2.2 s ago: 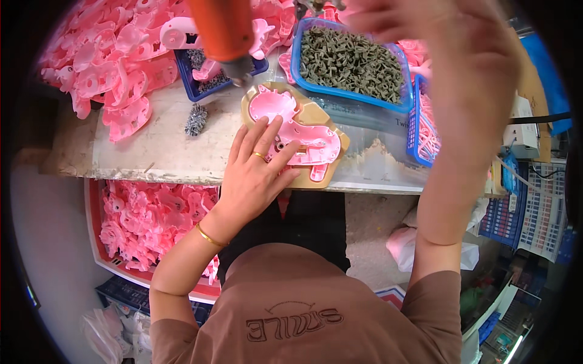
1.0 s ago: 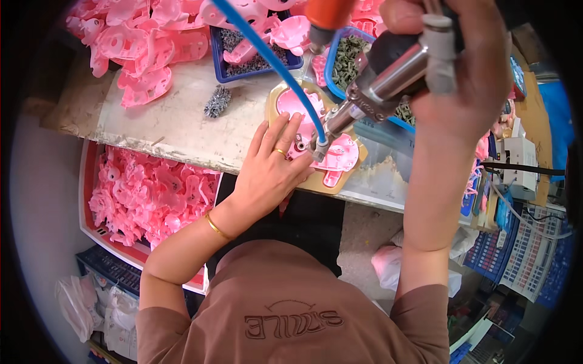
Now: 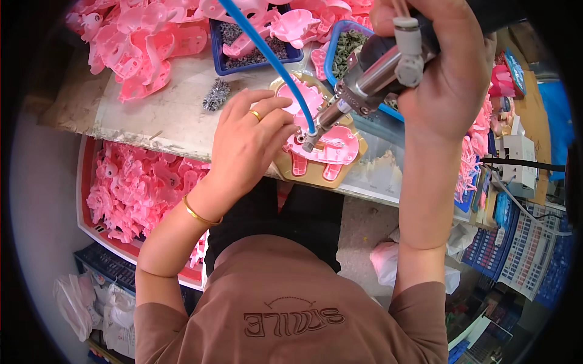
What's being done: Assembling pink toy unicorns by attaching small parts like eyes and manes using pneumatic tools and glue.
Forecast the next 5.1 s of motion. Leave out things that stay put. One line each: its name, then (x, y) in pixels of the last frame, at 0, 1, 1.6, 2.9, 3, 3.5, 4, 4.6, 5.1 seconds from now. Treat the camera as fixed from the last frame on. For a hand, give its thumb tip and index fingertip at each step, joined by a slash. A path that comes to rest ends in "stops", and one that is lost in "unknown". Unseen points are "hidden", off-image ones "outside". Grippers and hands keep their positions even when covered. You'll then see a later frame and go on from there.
black and silver pneumatic screwdriver with blue hose: (378, 73) (420, 41) hidden outside stops
pink unicorn half shell with legs and rod: (317, 136) (317, 136) (327, 126) hidden hidden hidden hidden hidden hidden
pink toy leg: hidden hidden hidden hidden hidden (451, 113) (354, 155) (328, 155) (327, 175)
pink toy leg: hidden hidden hidden hidden hidden hidden hidden (420, 82) (301, 152)
left hand: (290, 130)/(285, 123) (269, 152)/(271, 130) (302, 133)/(304, 128) (145, 226)/(137, 187) (166, 215)/(159, 169) (311, 192)/(335, 161) (328, 184)/(344, 169) (318, 193)/(328, 174) (218, 136)/(219, 123)

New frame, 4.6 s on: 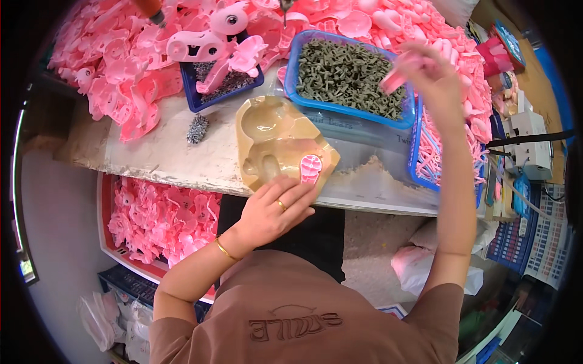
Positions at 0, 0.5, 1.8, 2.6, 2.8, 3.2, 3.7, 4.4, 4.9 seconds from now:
pink toy leg: (311, 169) (308, 190) (309, 175) (308, 185) stops
pink toy leg: (397, 76) (280, 170) (277, 186) stops
pink unicorn half shell: hidden hidden (215, 157) (287, 152) stops
left hand: (306, 207)/(312, 189) (206, 163)/(204, 152) (212, 196)/(196, 179) (278, 188)/(278, 140) (280, 183)/(279, 140) (281, 183)/(280, 140) (309, 195)/(311, 144) (301, 191)/(303, 140) (304, 187)/(302, 141)
right hand: (402, 70)/(402, 53) (275, 167)/(275, 149) (317, 170)/(317, 164) (312, 190)/(314, 158) (313, 184)/(313, 152) (314, 185)/(313, 149) (319, 182)/(319, 147) (345, 141)/(343, 121) (362, 79)/(359, 72)

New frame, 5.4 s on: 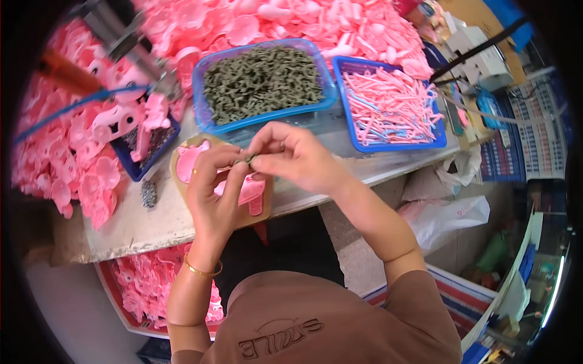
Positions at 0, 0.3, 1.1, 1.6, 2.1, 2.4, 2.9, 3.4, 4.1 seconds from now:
small dark olive plastic crank: (250, 161) (247, 176) (237, 182) (235, 181) (222, 192) (218, 191) (215, 192) hidden hidden
light blue plastic link rod: hidden hidden (251, 175) (250, 175) (236, 189) (229, 190) (230, 188) (233, 185) (237, 180)
left hand: (246, 168)/(241, 154) (235, 179)/(237, 173) (229, 169)/(235, 173) (226, 174)/(232, 174) (204, 177)/(212, 170) (188, 190)/(187, 181) (202, 199)/(203, 190) (216, 207)/(213, 194) (229, 210)/(221, 192)
right hand: (256, 164)/(249, 154) (349, 102)/(348, 101) (257, 177)/(256, 168) (253, 181)/(258, 174) (243, 191)/(232, 182) (239, 190)/(232, 183) (238, 190)/(232, 183) (239, 187)/(233, 182) (256, 179)/(257, 173)

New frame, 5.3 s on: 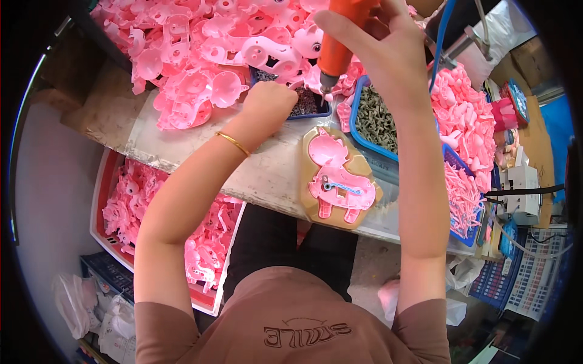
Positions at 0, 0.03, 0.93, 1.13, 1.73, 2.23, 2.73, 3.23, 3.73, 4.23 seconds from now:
orange electric screwdriver: (342, 36) (346, 37) (408, 114) (412, 118) (426, 133) (414, 130) (326, 61) stops
black and silver pneumatic screwdriver with blue hose: (457, 41) (457, 41) (457, 41) (457, 41) (457, 41) (457, 41) (457, 41) (422, 113) (409, 136) (414, 56)
left hand: (283, 105)/(282, 107) (282, 105)/(282, 106) (337, 187)/(329, 176) (335, 197)/(329, 182) (335, 205)/(344, 188) (333, 205)/(344, 186) (334, 210)/(342, 186) (331, 208)/(338, 188) (332, 209)/(339, 189) (316, 211)/(318, 201)
right hand: (318, 10)/outside (323, 15)/outside (363, 120)/(356, 102) (364, 136)/(356, 111) (387, 141)/(388, 130) (373, 144)/(378, 138) (510, 80)/(504, 52) (440, 37)/outside (394, 96)/(411, 54) (477, 1)/(466, 0)

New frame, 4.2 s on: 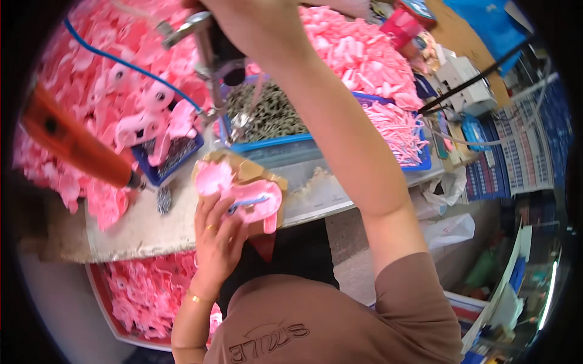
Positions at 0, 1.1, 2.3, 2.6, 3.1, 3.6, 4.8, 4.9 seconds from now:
black and silver pneumatic screwdriver with blue hose: (217, 50) (234, 71) stops
pink toy leg: hidden (280, 185) (271, 217) stops
pink toy leg: hidden hidden (242, 204) (238, 214) (238, 218) hidden (244, 226) (244, 226)
pink unicorn half shell: hidden hidden hidden hidden hidden (149, 207) (239, 196) (240, 195)
left hand: (241, 228)/(236, 220) (261, 219)/(273, 197) (265, 248)/(266, 235) (162, 222)/(153, 214) (114, 218)/(112, 218) (142, 236)/(151, 236) (242, 223)/(226, 192) (253, 221)/(236, 185)
right hand: outside (286, 167)/(274, 166) (245, 202)/(240, 191) (241, 206)/(235, 195) (238, 207)/(237, 202) (229, 225)/(227, 220) (279, 206)/(270, 179) (279, 206)/(270, 180)

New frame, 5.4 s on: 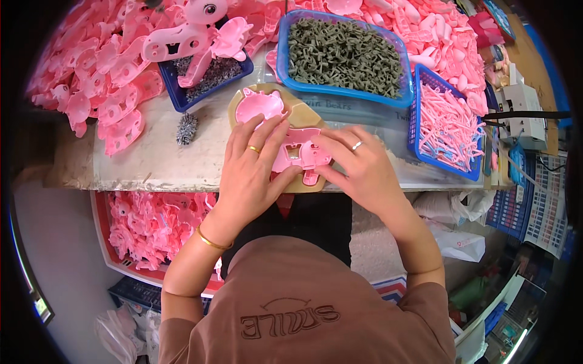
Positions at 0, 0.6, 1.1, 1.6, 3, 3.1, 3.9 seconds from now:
small dark olive plastic crank: hidden hidden (330, 89) (285, 120) (300, 145) (302, 146) (293, 154)
pale pink plastic link rod: hidden hidden hidden hidden (321, 146) (322, 147) (314, 158)
left hand: (291, 168)/(288, 123) (296, 170)/(287, 124) (308, 139)/(303, 108) (276, 118)/(280, 114) (296, 129)/(301, 130) (296, 129)/(300, 132) (291, 135)/(298, 139)
right hand: (320, 169)/(317, 139) (321, 61)/(325, 51) (332, 99)/(336, 84) (420, 114)/(421, 108) (342, 156)/(339, 150) (341, 156)/(340, 151) (321, 167)/(315, 148)

